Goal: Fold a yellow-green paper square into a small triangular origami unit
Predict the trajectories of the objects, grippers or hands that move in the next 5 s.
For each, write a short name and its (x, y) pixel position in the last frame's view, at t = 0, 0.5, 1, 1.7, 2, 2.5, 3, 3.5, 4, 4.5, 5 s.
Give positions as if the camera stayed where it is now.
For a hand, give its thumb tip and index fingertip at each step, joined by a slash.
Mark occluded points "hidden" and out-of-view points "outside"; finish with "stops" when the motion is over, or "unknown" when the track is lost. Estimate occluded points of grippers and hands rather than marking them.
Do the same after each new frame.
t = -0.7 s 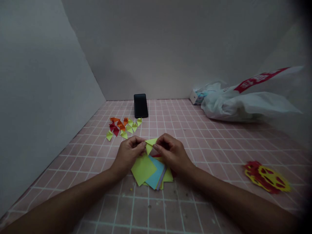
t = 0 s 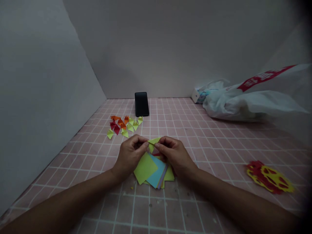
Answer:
yellow-green folded paper: (153, 143) (153, 145) (154, 144) (152, 147) (153, 149) (154, 153) (154, 150) (155, 149) (153, 146) stops
left hand: (149, 143)/(149, 143) (150, 144)/(150, 144) (152, 144)/(151, 144) (150, 142)/(146, 147) (152, 145)/(148, 149) stops
right hand: (153, 144)/(159, 147) (154, 145)/(160, 148) (155, 144)/(161, 147) (158, 138)/(158, 142) (156, 141)/(158, 149) (154, 144)/(158, 150) (155, 141)/(158, 148) (152, 146)/(159, 153) (154, 144)/(156, 149) stops

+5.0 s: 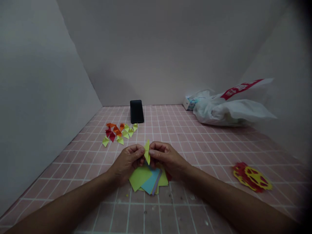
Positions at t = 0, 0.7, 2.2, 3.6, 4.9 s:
left hand: (146, 149)/(143, 156) (147, 149)/(143, 157) (146, 149)/(143, 155) (146, 149)/(143, 155) (150, 155)/(148, 156)

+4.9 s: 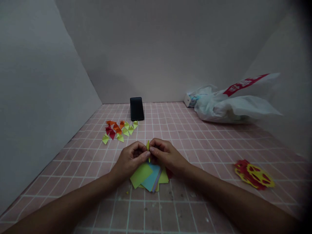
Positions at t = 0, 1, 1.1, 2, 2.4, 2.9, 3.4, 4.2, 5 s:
yellow-green folded paper: (149, 150) (149, 151) (149, 151) (148, 151) (147, 152) (148, 150) (150, 151) (155, 149) (151, 158)
left hand: (150, 153)/(148, 154) (150, 153)/(148, 155) (149, 153)/(148, 155) (149, 153)/(146, 156) (146, 155)/(145, 153) (143, 153)/(142, 158) (145, 157)/(143, 164) (147, 153)/(147, 149) (149, 151)/(146, 157)
right hand: (147, 148)/(151, 153) (148, 148)/(151, 153) (148, 148)/(151, 152) (148, 152)/(151, 156) (150, 155)/(152, 159) (150, 154)/(150, 152) (155, 157)/(151, 148) (158, 151)/(152, 143) (154, 154)/(148, 154)

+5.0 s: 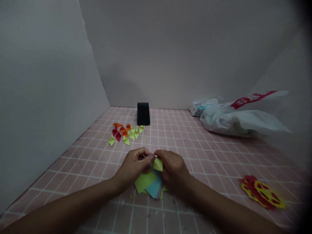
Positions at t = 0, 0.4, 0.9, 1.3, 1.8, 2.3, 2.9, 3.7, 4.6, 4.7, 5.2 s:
yellow-green folded paper: (158, 164) (157, 163) (156, 164) (156, 163) (157, 164) (156, 160) (157, 161) (153, 158) (154, 164) (155, 163) (157, 164)
left hand: (156, 156)/(153, 162) (155, 156)/(150, 162) (155, 156)/(150, 162) (154, 154)/(149, 160) (156, 156)/(152, 160) (154, 152)/(153, 156) (155, 154)/(153, 158) (151, 152)/(148, 156) (154, 156)/(150, 159) stops
right hand: (160, 160)/(154, 159) (161, 162)/(157, 164) (161, 161)/(155, 162) (163, 163)/(157, 161) (164, 159)/(158, 163) (163, 158)/(159, 160) (163, 157)/(159, 161) (159, 149)/(160, 157) (153, 156)/(157, 164) (153, 156)/(157, 163) (154, 153)/(159, 162)

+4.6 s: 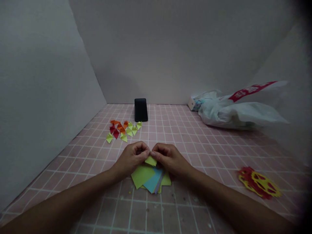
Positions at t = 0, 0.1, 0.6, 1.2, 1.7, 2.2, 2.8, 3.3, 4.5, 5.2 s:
yellow-green folded paper: (151, 160) (152, 159) (154, 159) (151, 144) (152, 144) (154, 146) (152, 150) (151, 147) (152, 151) (152, 153)
left hand: (151, 152)/(148, 155) (152, 152)/(149, 155) (154, 152)/(149, 156) (149, 146)/(145, 148) (151, 147)/(147, 148) (152, 150)/(148, 151) (151, 148)/(149, 151) (151, 146)/(147, 148) (151, 149)/(152, 154) (153, 151)/(153, 156)
right hand: (150, 152)/(155, 160) (150, 152)/(155, 159) (151, 149)/(156, 158) (155, 145)/(156, 147) (157, 144)/(155, 145) (156, 145)/(156, 147) (155, 148)/(156, 146) (156, 149)/(156, 149) (156, 150)/(158, 153) (154, 152)/(157, 154)

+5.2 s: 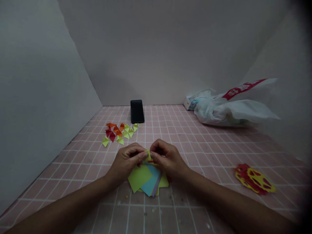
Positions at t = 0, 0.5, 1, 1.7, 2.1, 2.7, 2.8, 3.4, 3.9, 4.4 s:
left hand: (148, 153)/(149, 158) (148, 154)/(148, 159) (149, 155)/(148, 160) (147, 152)/(145, 152) (144, 152)/(143, 153) (143, 150)/(140, 150) (143, 151)/(141, 151) (145, 152)/(147, 151) (145, 153)/(147, 155) (148, 155)/(148, 158)
right hand: (150, 154)/(153, 155) (149, 155)/(152, 155) (150, 151)/(152, 155) (150, 153)/(152, 155) (151, 150)/(154, 153) (154, 146)/(156, 150) (154, 146)/(156, 150) (151, 151)/(153, 153) (149, 152)/(150, 156) (151, 152)/(152, 157)

